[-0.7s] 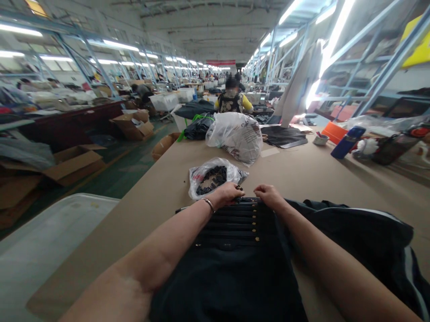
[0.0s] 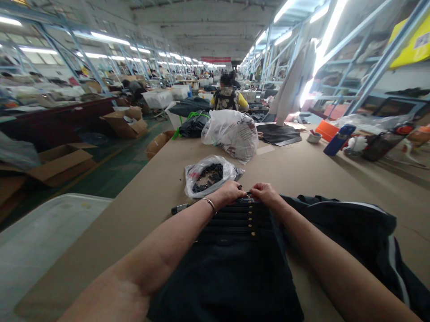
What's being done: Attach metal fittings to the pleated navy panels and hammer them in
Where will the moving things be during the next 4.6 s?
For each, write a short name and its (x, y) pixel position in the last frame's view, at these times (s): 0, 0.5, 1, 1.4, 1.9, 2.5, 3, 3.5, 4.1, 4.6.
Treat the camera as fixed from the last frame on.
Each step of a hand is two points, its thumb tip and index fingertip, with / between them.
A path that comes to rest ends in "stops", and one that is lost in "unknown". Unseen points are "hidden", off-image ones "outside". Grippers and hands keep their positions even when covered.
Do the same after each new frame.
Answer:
left hand: (246, 195)/(243, 196) (247, 201)/(243, 201) (238, 201)/(236, 201) (243, 200)/(241, 201) (245, 201)/(243, 202) (240, 201)/(238, 201) (248, 191)/(245, 194) (252, 191)/(246, 196) (250, 203)/(246, 203) (250, 205)/(247, 207)
right hand: (250, 191)/(252, 193) (254, 202)/(251, 203) (253, 203)/(251, 203) (252, 198)/(252, 201) (253, 203)/(250, 203) (254, 202)/(251, 202) (241, 202)/(243, 204) (251, 195)/(253, 199) (251, 204)/(251, 205) (256, 209)/(253, 210)

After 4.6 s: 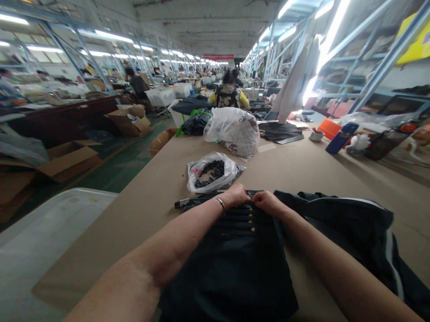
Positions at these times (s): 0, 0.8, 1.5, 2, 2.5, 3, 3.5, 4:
left hand: (250, 200)/(247, 202) (246, 195)/(242, 196) (249, 184)/(246, 189) (249, 190)/(247, 194) (246, 192)/(245, 193) (252, 198)/(246, 199) (251, 199)/(246, 200) (249, 204)/(246, 203)
right hand: (256, 205)/(253, 205) (253, 199)/(251, 200) (247, 195)/(248, 195) (247, 192)/(247, 195) (253, 194)/(256, 193) (252, 199)/(252, 201) (253, 201)/(249, 200) (253, 206)/(253, 208)

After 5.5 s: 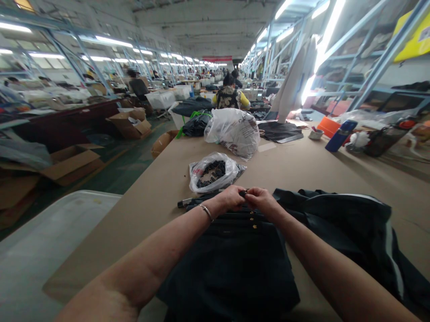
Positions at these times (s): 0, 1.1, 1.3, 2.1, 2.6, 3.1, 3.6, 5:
left hand: (245, 204)/(249, 202) (252, 206)/(248, 206) (249, 207)/(248, 207) (245, 208)/(244, 208) (248, 210)/(251, 200) (247, 209)/(247, 206) (248, 212)/(245, 213) (240, 217)/(238, 217)
right hand: (244, 196)/(246, 198) (251, 208)/(254, 207) (256, 211)/(254, 211) (257, 212)/(255, 213) (244, 202)/(242, 201) (247, 200)/(252, 205) (254, 212)/(253, 212) (256, 216)/(256, 218)

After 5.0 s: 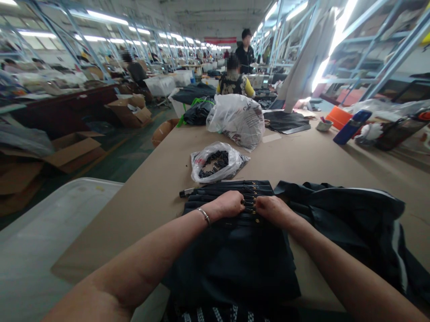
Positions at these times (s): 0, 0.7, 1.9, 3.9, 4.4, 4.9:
small mallet with black handle: (186, 192) (186, 192) (186, 192) (190, 190) (169, 195) (128, 205)
left hand: (243, 208)/(241, 208) (244, 211)/(245, 212) (256, 214)/(251, 218) (186, 192)/(191, 192) unknown
right hand: (259, 207)/(259, 209) (245, 200)/(245, 204) (266, 216)/(265, 220) unknown

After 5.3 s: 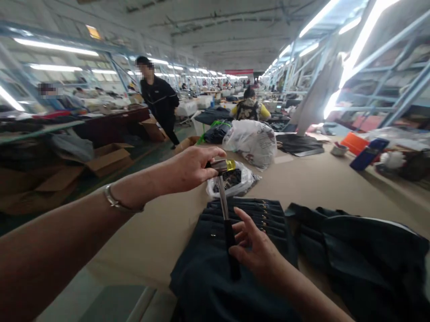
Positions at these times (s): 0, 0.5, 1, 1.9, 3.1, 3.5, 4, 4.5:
small mallet with black handle: (226, 215) (318, 230) (286, 222) (293, 229) (290, 256) (300, 260) (299, 263) (304, 271)
left hand: (219, 173)/(228, 161) (279, 203)/(271, 188) (266, 220)/(259, 205) (260, 221)/(258, 208) (258, 221)/(258, 208) (265, 241)/(262, 219) (265, 267)/(258, 234) unknown
right hand: (233, 252)/(235, 212) (311, 244)/(305, 229) (296, 242)/(290, 230) (300, 249)/(296, 234) (307, 284)/(300, 267) (317, 299)/(310, 278) (312, 302)/(305, 273) (322, 318)/(314, 292)

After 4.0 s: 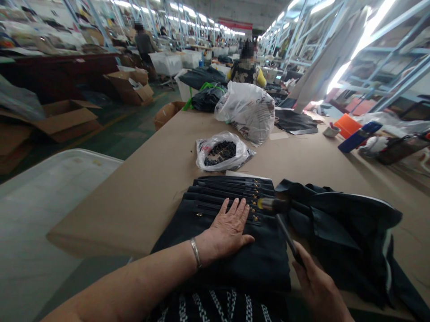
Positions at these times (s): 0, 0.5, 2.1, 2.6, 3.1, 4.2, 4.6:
stack of pleated navy panels: (225, 234) (225, 234) (41, 283) hidden hidden hidden hidden
small mallet with black handle: (286, 233) (287, 238) hidden hidden (281, 189) stops
right hand: (295, 264)/(290, 241) (300, 275)/(294, 254) (70, 264)/(99, 245) (28, 312)/(42, 271) (204, 210)/(200, 203) (236, 157)/(236, 160) (229, 171)/(231, 173)

